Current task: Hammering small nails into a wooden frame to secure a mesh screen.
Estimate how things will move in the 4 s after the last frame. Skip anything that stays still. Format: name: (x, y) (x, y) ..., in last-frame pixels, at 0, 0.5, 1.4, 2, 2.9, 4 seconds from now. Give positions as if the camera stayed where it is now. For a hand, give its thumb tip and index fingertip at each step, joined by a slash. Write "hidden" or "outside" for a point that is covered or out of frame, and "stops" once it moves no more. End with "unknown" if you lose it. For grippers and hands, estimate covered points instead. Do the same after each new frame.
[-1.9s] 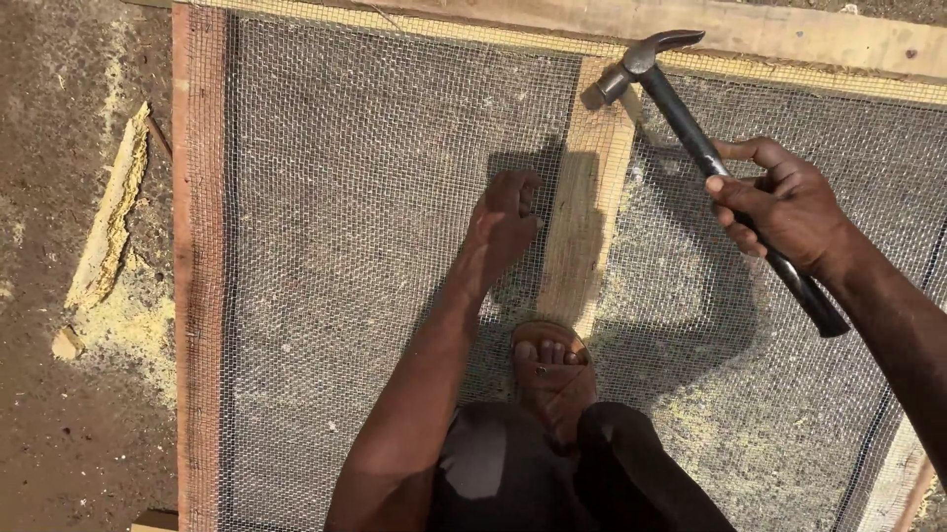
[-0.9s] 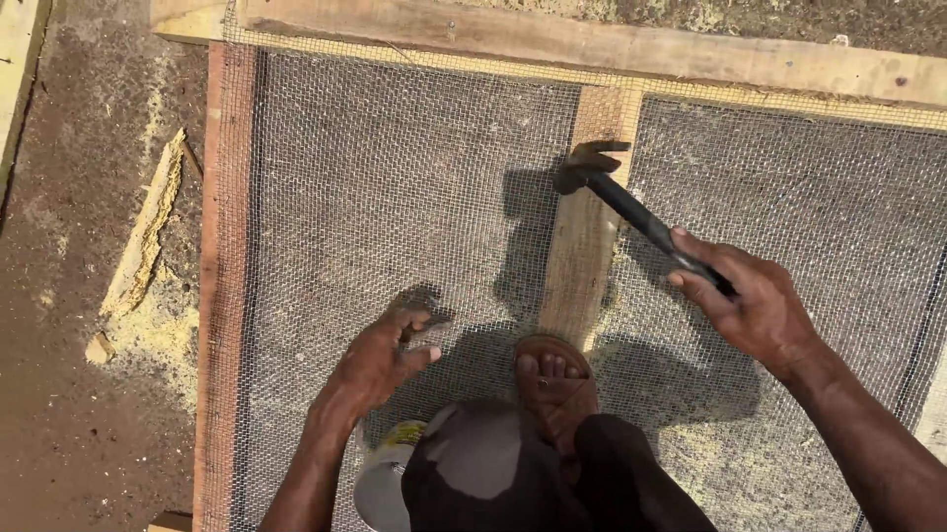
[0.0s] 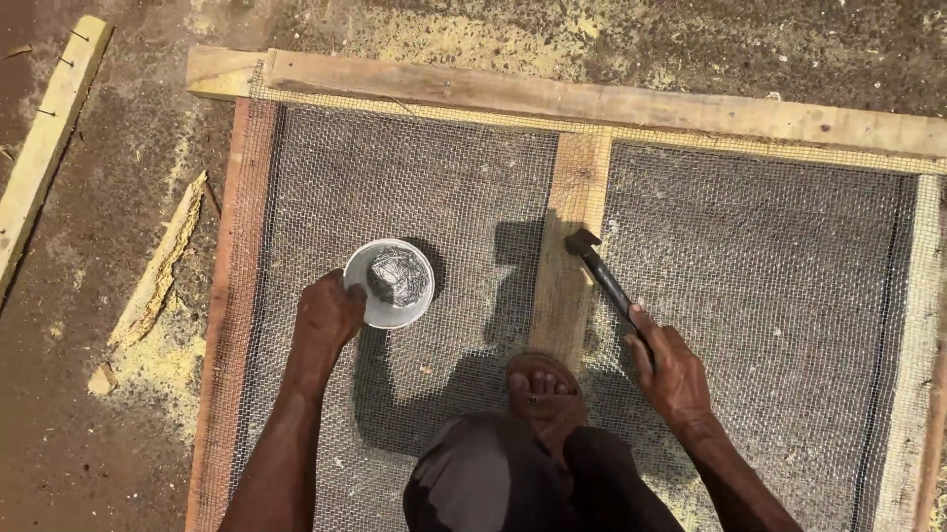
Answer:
claw hammer with black handle: (618, 299) (609, 324) (614, 325) (684, 290) (691, 237) (680, 229)
left hand: (355, 286)/(347, 282) (398, 273)/(394, 271) (564, 190)/(567, 194) (603, 174)/(599, 178) (608, 186)/(601, 184) (578, 226)/(569, 180)
right hand: (634, 338)/(636, 309) (620, 369)/(625, 335) (620, 369)/(628, 332) (672, 317)/(691, 283) (679, 247)/(688, 215) (678, 254)/(684, 225)

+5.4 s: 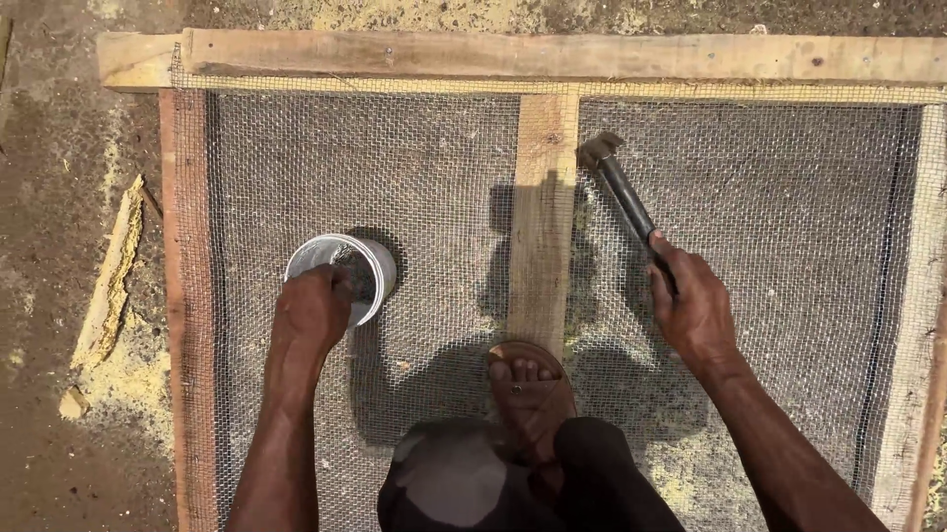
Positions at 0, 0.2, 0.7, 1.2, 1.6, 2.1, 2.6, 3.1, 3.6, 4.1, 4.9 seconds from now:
claw hammer with black handle: (642, 226) (621, 240) (595, 278) (583, 296) (582, 297) (587, 301) (628, 291) (643, 175) (648, 177) (668, 131) (645, 149)
small metal nail: hidden hidden hidden hidden hidden hidden (549, 119) (545, 124) (550, 140) hidden hidden
left hand: (348, 278)/(345, 273) (358, 261)/(352, 257) (356, 264)/(355, 260) (352, 269)/(353, 266) (356, 254)/(359, 254) (525, 120)/(525, 129) (536, 120)/(539, 132) (539, 126)/(541, 127) (537, 117)/(543, 136) (546, 163)/(529, 137) (547, 208)/(519, 163)
right hand: (653, 276)/(654, 244) (637, 280)/(641, 253) (610, 317)/(609, 293) (604, 346)/(601, 314) (600, 342)/(598, 313) (594, 345)/(602, 317) (634, 332)/(636, 300) (633, 188)/(639, 149) (634, 172)/(642, 143) (642, 154)/(653, 111) (629, 159)/(640, 122)

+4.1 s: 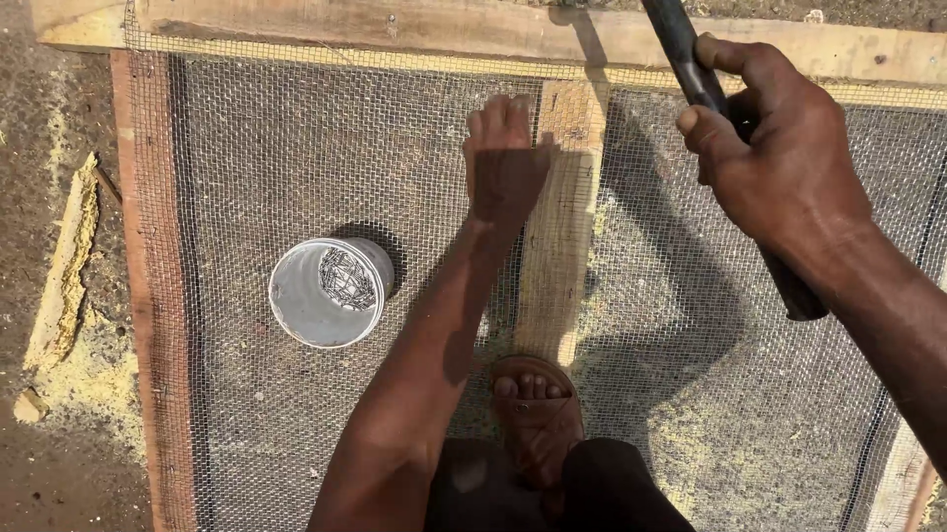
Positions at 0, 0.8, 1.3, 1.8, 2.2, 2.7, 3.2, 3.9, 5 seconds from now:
claw hammer with black handle: (713, 111) (681, 132) (731, 72) (684, 104) (692, 102) (700, 93) (648, 143) (599, 189) (662, 118)
left hand: (549, 136)/(530, 106) (550, 188)/(518, 137) (546, 190)/(513, 138) (546, 194)/(509, 137) (547, 197)/(509, 140) (548, 187)/(511, 133) stops
right hand: (680, 139)/(693, 83) (662, 145)/(676, 97) (701, 71)/(714, 18) (688, 124)/(682, 80) (700, 125)/(696, 82) (685, 117)/(691, 69) (659, 153)/(668, 108) (593, 165)/(577, 158) (651, 153)/(666, 101)

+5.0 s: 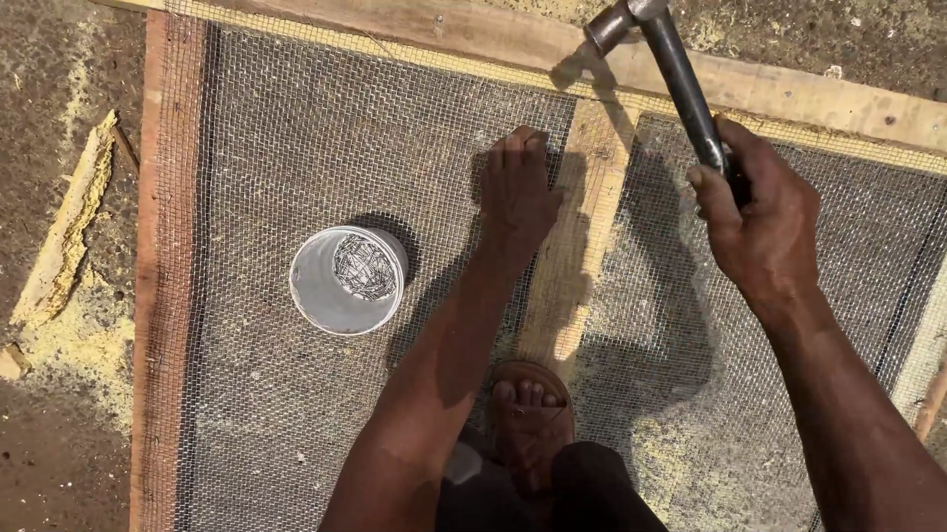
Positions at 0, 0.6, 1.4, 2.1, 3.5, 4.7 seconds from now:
claw hammer with black handle: (707, 148) (736, 110) (674, 217) (641, 246) outside outside
white plastic cup of nails: (349, 279) (349, 279) (349, 279) (349, 279) (323, 276) (353, 316)
left hand: (568, 201)/(541, 142) (570, 198)/(540, 138) (569, 196)/(540, 138) (464, 169)/(439, 121) (283, 308)/(263, 281) (306, 345)/(282, 307)
right hand: (694, 179)/(713, 133) (732, 134)/(725, 89) (673, 238)/(677, 208) (649, 252)/(647, 221) (849, 530)/(938, 508) outside/(902, 418)

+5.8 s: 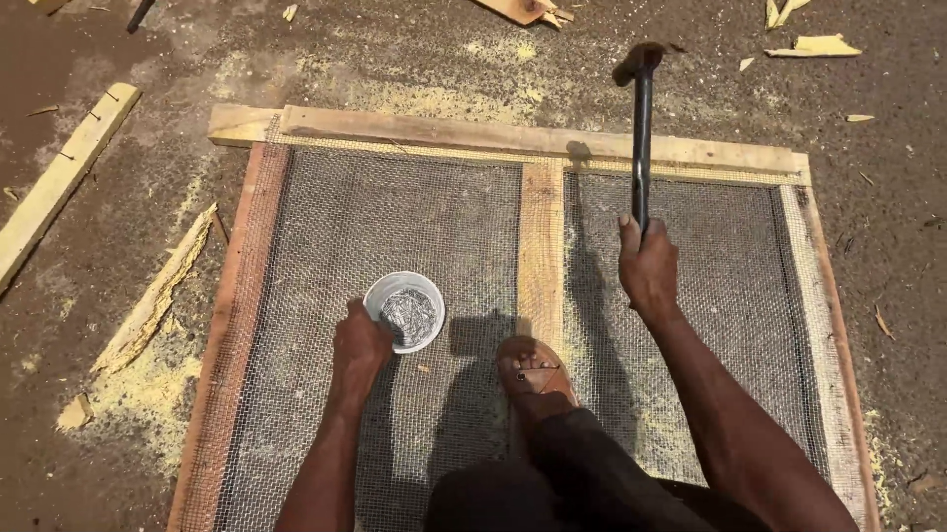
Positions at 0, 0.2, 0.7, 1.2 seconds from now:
claw hammer with black handle: (641, 163) (652, 181) (596, 270) (598, 357)
white plastic cup of nails: (402, 312) (398, 327) (281, 445) (171, 473)
left hand: (379, 330)/(361, 316) (373, 343)/(355, 325) (247, 472)/(225, 453) (145, 511)/(120, 513)
right hand: (625, 228)/(629, 246) (631, 247)/(634, 259) (608, 304)/(616, 315) (604, 428)/(609, 438)

